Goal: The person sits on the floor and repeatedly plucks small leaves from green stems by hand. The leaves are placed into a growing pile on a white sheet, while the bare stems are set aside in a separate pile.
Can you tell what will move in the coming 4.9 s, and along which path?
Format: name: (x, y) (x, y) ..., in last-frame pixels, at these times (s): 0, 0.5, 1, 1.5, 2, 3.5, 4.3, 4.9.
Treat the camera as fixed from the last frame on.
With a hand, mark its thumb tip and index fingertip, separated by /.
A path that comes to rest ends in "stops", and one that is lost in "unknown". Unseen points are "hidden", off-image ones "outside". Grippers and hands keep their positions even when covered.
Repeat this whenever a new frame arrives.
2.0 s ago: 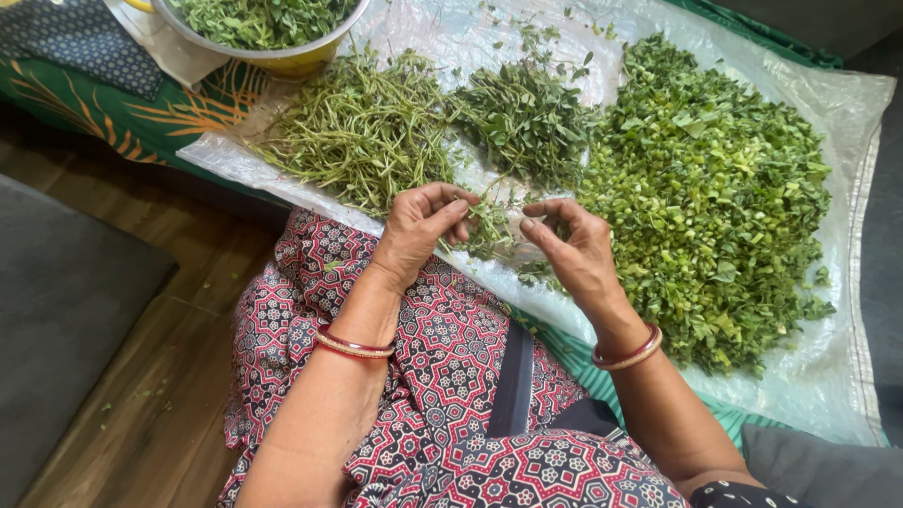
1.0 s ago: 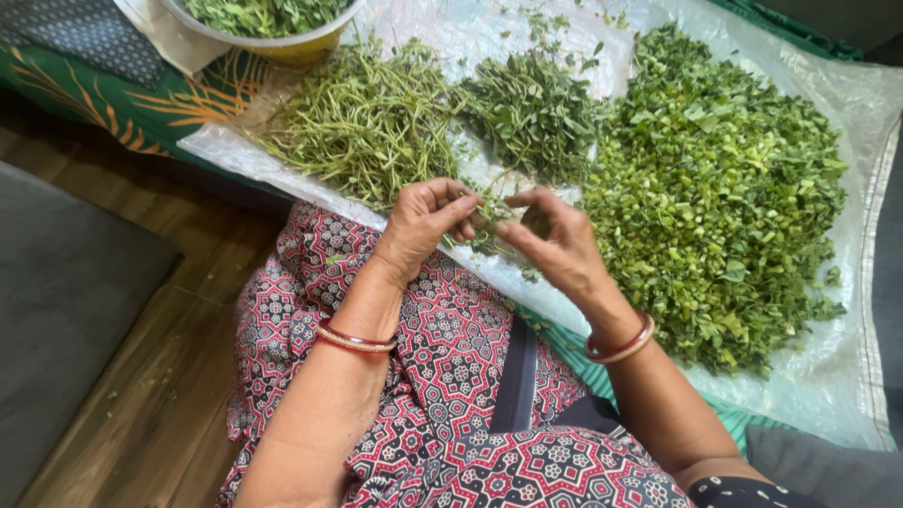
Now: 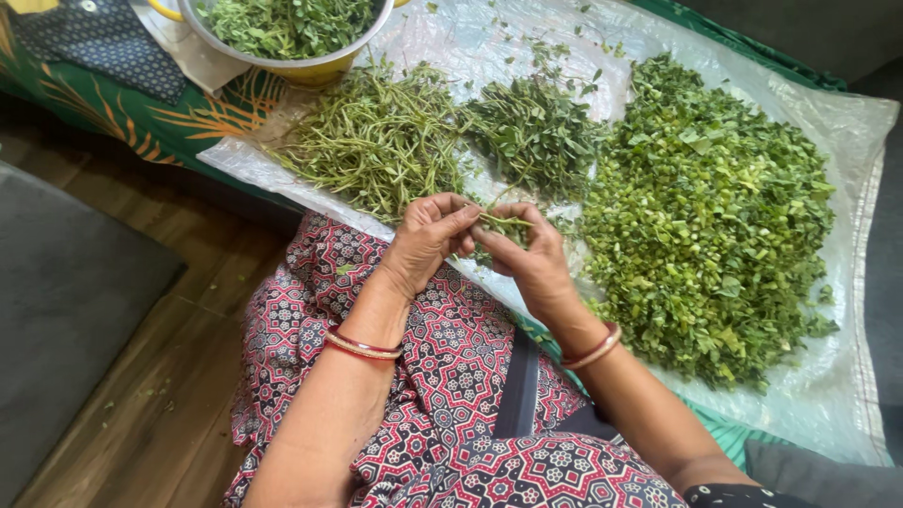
thin leafy green sprig: (491, 222) (447, 199) hidden hidden hidden hidden hidden hidden
thin leafy green sprig: hidden hidden hidden (531, 233) (504, 238) hidden hidden hidden
left hand: (471, 209)/(475, 212) (447, 186)/(449, 194) (452, 182)/(443, 161) (520, 248)/(527, 245) (508, 249)/(505, 250) (484, 226)/(476, 204) (489, 227)/(486, 205) (500, 224)/(505, 215)
right hand: (494, 234)/(497, 216) (504, 284)/(505, 293) (558, 235)/(561, 231) (549, 230)/(550, 223) (517, 237)/(514, 235) (547, 126)/(552, 149) (554, 210)/(555, 209) (520, 236)/(513, 243)

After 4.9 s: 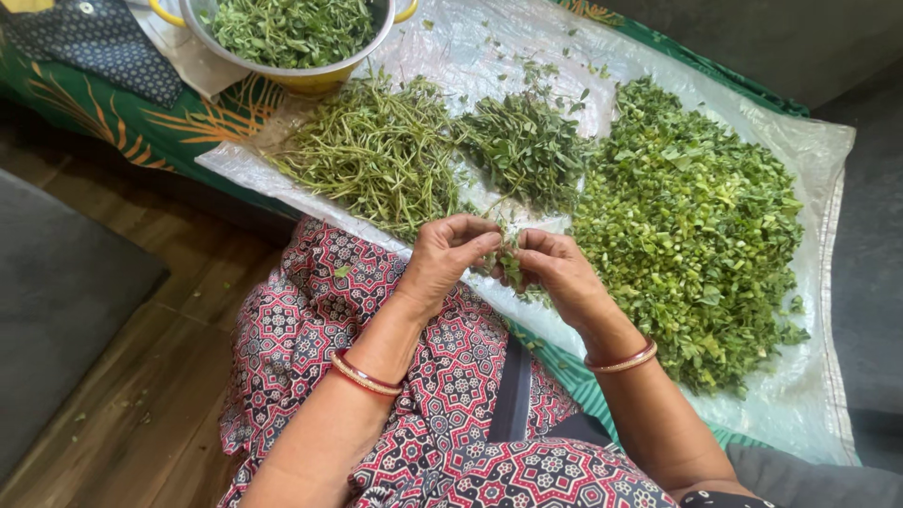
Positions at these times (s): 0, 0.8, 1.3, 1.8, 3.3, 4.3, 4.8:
thin leafy green sprig: (508, 255) (489, 246) (470, 242) (478, 239) (459, 231) hidden hidden
left hand: (494, 237)/(499, 229) (478, 229)/(479, 230) (453, 215)/(453, 215) (467, 227)/(465, 231) (444, 204)/(433, 212) (504, 254)/(503, 242) (476, 229)/(474, 235)
right hand: (512, 250)/(506, 256) (504, 260)/(496, 249) (531, 258)/(524, 249) (484, 237)/(480, 231) (601, 274)/(592, 267) (518, 249)/(516, 254) (525, 247)/(519, 243)

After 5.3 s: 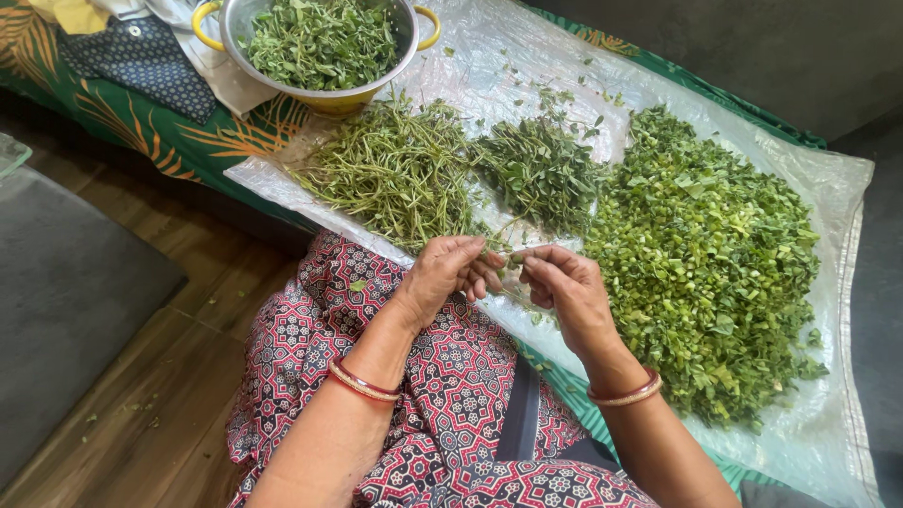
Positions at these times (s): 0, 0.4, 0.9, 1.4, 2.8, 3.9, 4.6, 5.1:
thin leafy green sprig: (508, 261) (501, 271) (505, 268) (478, 256) hidden hidden hidden hidden
handful of plucked green leaves: hidden hidden hidden (539, 285) hidden hidden (569, 290) (558, 293)
left hand: (479, 238)/(497, 264) (491, 248)/(495, 268) (489, 259)/(491, 272) (468, 233)/(470, 238) (444, 226)/(451, 229) (459, 238)/(466, 230) stops
right hand: (532, 263)/(520, 260) (511, 278)/(515, 266) (529, 264)/(524, 265) (550, 270)/(544, 276) (490, 249)/(492, 243) (526, 278)/(543, 282) (582, 287)/(569, 286) (562, 279)/(553, 294)

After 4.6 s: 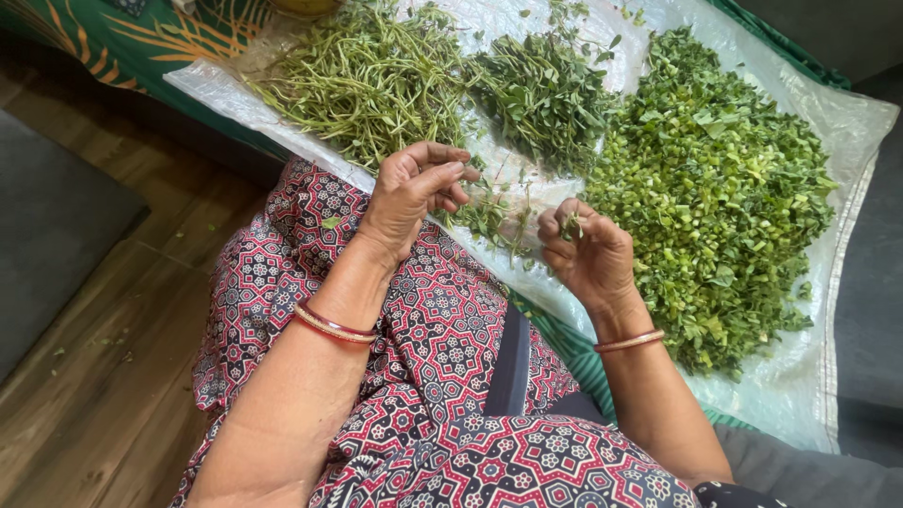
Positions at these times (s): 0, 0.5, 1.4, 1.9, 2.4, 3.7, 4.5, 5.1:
handful of plucked green leaves: (570, 227) (558, 230) (562, 222) hidden hidden (520, 214) (549, 223) (550, 224)
left hand: (456, 165)/(462, 157) (458, 164)/(464, 158) (459, 163)/(466, 157) (508, 212)/(504, 212) (449, 148)/(427, 121) (485, 191)/(484, 189) (456, 155)/(443, 154) (460, 162)/(452, 144)
right hand: (584, 224)/(570, 223) (563, 214)/(551, 232) (565, 204)/(565, 210) (522, 203)/(525, 216) (487, 225)/(502, 217) (526, 205)/(514, 198) (543, 211)/(538, 204) (513, 228)/(512, 226)

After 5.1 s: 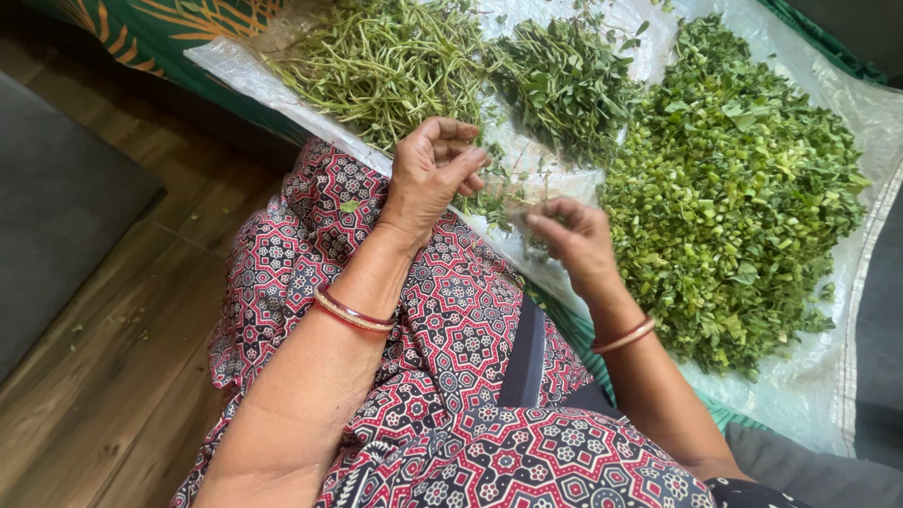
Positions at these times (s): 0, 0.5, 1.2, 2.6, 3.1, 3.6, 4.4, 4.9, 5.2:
bunch of long leafy stems: hidden hidden hidden hidden hidden hidden (553, 87) (587, 106) (565, 132)
left hand: (483, 152)/(475, 134) (480, 153)/(474, 136) (479, 152)/(476, 138) (455, 136)/(455, 130) (468, 167)/(455, 153) (471, 165)/(460, 157) (467, 163)/(458, 156) (465, 162)/(459, 156) (472, 173)/(469, 155)
right hand: (532, 222)/(531, 220) (586, 184)/(571, 203) (569, 195)/(571, 200) (541, 173)/(536, 179) outside (563, 23)/(571, 13) (533, 112)/(550, 108) (623, 114)/(619, 110) (584, 138)/(604, 130)

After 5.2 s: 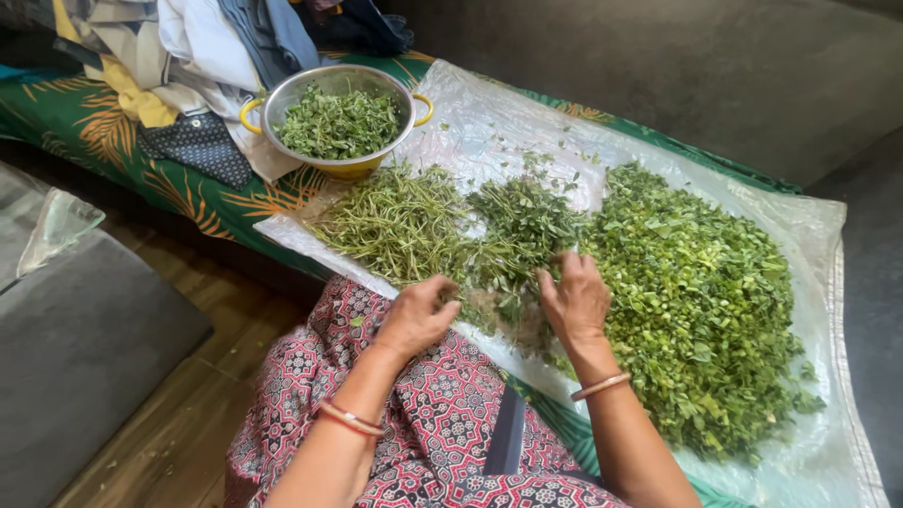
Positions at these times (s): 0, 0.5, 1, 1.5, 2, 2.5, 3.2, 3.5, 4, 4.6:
bunch of long leafy stems: (525, 265) (508, 255) (546, 251) (539, 271) (497, 320) (488, 329) (485, 329) (476, 330) stops
left hand: (455, 303)/(452, 290) (443, 273)/(419, 238) (482, 309)/(483, 275) (500, 304)/(494, 274) (479, 281)/(476, 292) (476, 288)/(455, 305) (475, 288)/(462, 303) (471, 292)/(453, 297) (476, 294)/(467, 298) (463, 282)/(450, 297)
right hand: (540, 268)/(554, 260) (511, 267)/(518, 265) (568, 242)/(561, 238) (554, 259)/(546, 251) (508, 291)/(495, 281) (490, 304)/(483, 293) (510, 306)/(493, 306) (500, 320)/(492, 320) (515, 293)/(502, 294) (481, 305)/(474, 309)

